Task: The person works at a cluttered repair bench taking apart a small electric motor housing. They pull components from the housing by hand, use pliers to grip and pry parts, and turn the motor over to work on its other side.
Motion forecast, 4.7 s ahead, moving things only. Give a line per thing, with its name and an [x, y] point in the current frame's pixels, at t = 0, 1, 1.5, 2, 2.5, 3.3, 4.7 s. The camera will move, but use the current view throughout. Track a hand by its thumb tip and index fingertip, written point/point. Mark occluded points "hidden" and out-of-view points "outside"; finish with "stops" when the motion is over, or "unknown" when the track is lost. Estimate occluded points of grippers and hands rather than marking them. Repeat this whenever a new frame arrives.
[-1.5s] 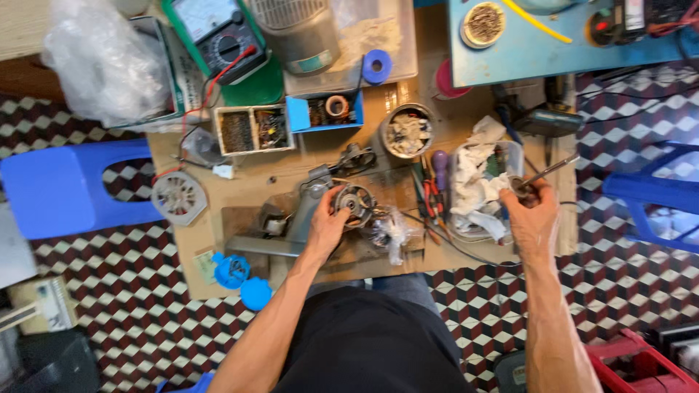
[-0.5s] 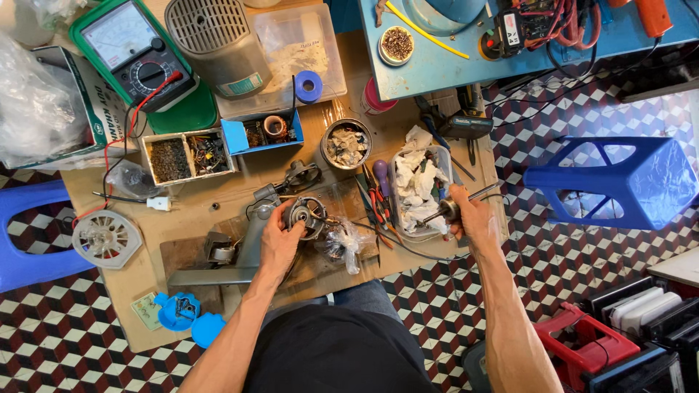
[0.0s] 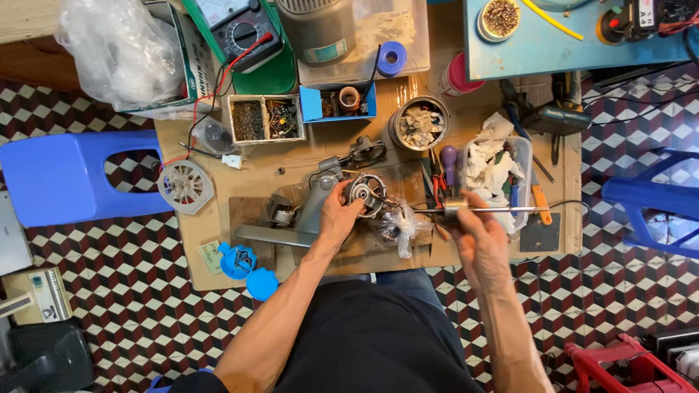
rotor with long steel shaft: [455, 210] [394, 201] [388, 202] [382, 206] [382, 204] [381, 207] [387, 201]
left hand: [360, 201]/[354, 182] [366, 201]/[355, 183] [375, 215]/[360, 185] [370, 221]/[355, 188] [367, 222]/[354, 188] [352, 182]/[366, 190] [377, 177]/[362, 178]
right hand: [464, 214]/[463, 195] [391, 203]/[400, 190] [386, 206]/[397, 192] [384, 207]/[391, 197] [381, 204]/[387, 197] [383, 209]/[389, 197] [396, 205]/[395, 192]

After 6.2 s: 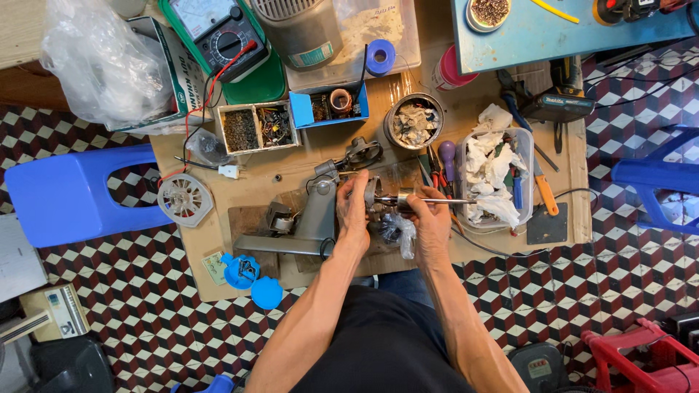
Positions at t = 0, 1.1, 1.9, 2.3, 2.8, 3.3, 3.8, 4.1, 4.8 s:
round metal motor housing: [372, 195] [393, 183] stops
rotor with long steel shaft: [407, 200] [516, 175] [501, 189] stops
small clear plastic bag: [400, 231] [414, 226] [414, 210] [408, 210] [404, 214] [408, 221] [401, 228] stops
left hand: [363, 174]/[356, 178] [412, 216]/[400, 205] [407, 206]/[400, 198] [411, 201]/[401, 198] [408, 209]/[403, 204] [410, 213]/[404, 210] [402, 213]/[400, 204] [402, 218]/[402, 209] [398, 221]/[398, 214]
right hand: [413, 198]/[423, 187] [497, 171]/[521, 160] [415, 199]/[412, 189] [420, 205]/[423, 198] [419, 209]/[418, 205] [421, 209]/[422, 208] [414, 220]/[409, 212] [413, 212]/[411, 206] [407, 216]/[406, 208]

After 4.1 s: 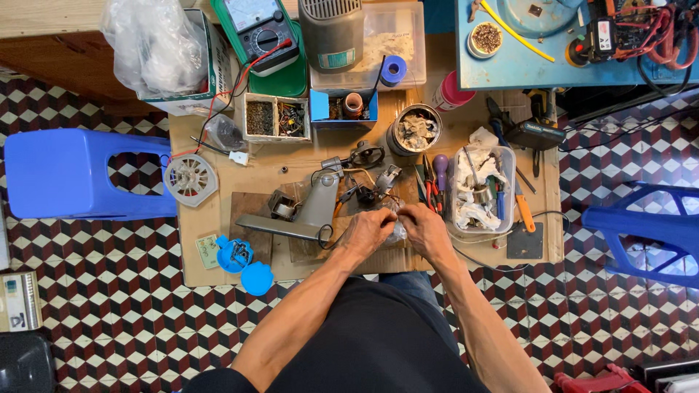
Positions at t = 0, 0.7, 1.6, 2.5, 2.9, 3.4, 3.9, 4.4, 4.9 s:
copper-wound motor stator: hidden hidden hidden hidden [380, 215] [384, 225] [387, 230] [390, 227] [384, 228]
left hand: [392, 223]/[392, 216] [388, 224]/[389, 217] [378, 230]/[389, 220] [384, 239]/[386, 224] [370, 223]/[369, 226] [370, 212]/[378, 222] [377, 226]/[374, 220] [382, 237]/[385, 221] [369, 239]/[371, 224]
right hand: [403, 217]/[401, 213] [397, 221]/[396, 214] [396, 219]/[394, 220] [398, 222]/[392, 224] [401, 222]/[393, 222] [394, 238]/[397, 230] [408, 229]/[411, 229] [398, 227]/[409, 213] [426, 230]/[424, 229]

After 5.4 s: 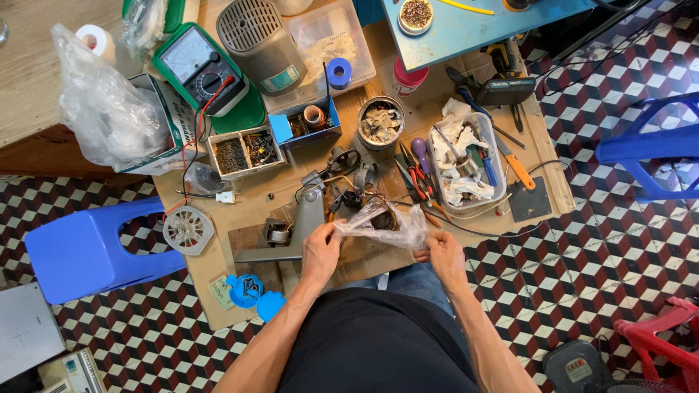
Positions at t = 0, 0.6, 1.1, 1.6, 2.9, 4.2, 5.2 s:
small clear plastic bag: [391, 225] [380, 224] [386, 219] [377, 223] [292, 285] stops
copper-wound motor stator: [383, 218] [387, 223] [380, 219] [392, 211] [406, 182] [393, 170] [384, 172]
left hand: [342, 228]/[343, 220] [357, 245]/[362, 238] [359, 251]/[358, 244] [360, 232]/[363, 228] [370, 156]/[355, 154] [364, 187]/[348, 166] [355, 164]/[358, 163]
right hand: [428, 235]/[426, 235] [386, 239]/[401, 226] [371, 235]/[397, 209] [385, 230]/[400, 196] [414, 202]/[415, 160] [410, 186]/[385, 146] [404, 188]/[376, 153]

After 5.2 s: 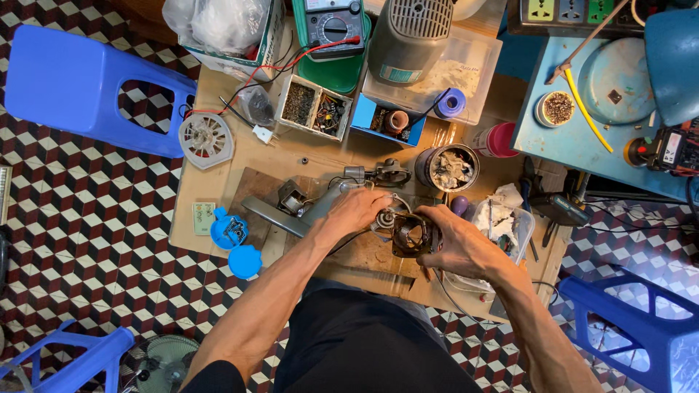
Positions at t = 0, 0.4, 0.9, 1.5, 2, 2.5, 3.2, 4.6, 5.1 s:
copper-wound motor stator: [413, 235] [409, 232] [406, 226] [409, 219] [415, 222] [420, 221] [419, 212] [420, 200] [417, 202]
left hand: [387, 201]/[387, 198] [396, 200]/[393, 199] [403, 202]/[415, 204] [405, 194]/[411, 200] [403, 196]/[404, 201] [399, 198]/[402, 196] [394, 187]/[396, 178] [403, 165]/[407, 175] [404, 157]/[414, 175]
right hand: [423, 265]/[416, 212] [421, 261]/[412, 204] [423, 254]/[401, 199] [416, 245]/[418, 190] [410, 230]/[439, 209] [427, 227]/[444, 210] [426, 219]/[442, 194] [423, 211]/[443, 185] [423, 216]/[439, 186]

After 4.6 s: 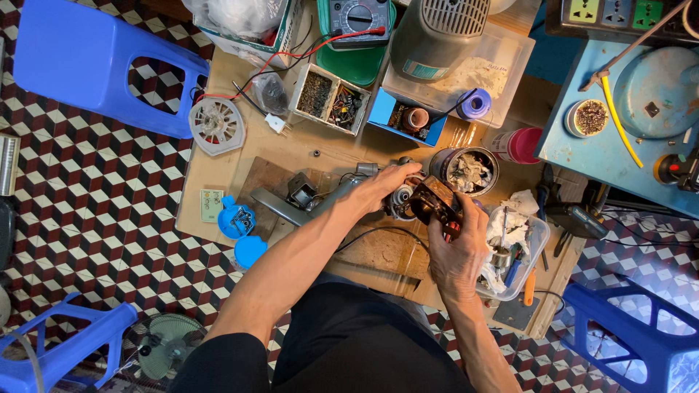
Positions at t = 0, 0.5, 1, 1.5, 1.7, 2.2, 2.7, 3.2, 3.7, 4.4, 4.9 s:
round metal motor housing: [403, 202] [405, 205] [403, 201] [397, 202] [397, 202] [391, 208] [391, 210] [399, 212] [396, 207] [400, 209] [418, 210]
copper-wound motor stator: [435, 206] [431, 208] [434, 205] [423, 204] [421, 206] [413, 210] [416, 212] [425, 216] [420, 217] [430, 222] [457, 204]
left hand: [417, 166]/[420, 176] [420, 158]/[428, 176] [405, 157]/[408, 162] [393, 154]/[415, 178] [396, 155]/[415, 179] [408, 163]/[420, 188] [412, 168]/[419, 192] [424, 159]/[423, 166] [369, 231]/[382, 245] [381, 195]/[398, 190] [392, 198]/[421, 198]
right hand: [436, 217]/[460, 192] [435, 223]/[455, 193] [439, 215]/[454, 187] [432, 207]/[447, 194] [430, 209]/[443, 193] [423, 216]/[431, 192] [424, 216]/[429, 191] [436, 219]/[438, 199] [434, 228]/[438, 225] [443, 231]/[444, 224] [460, 218]/[470, 202]

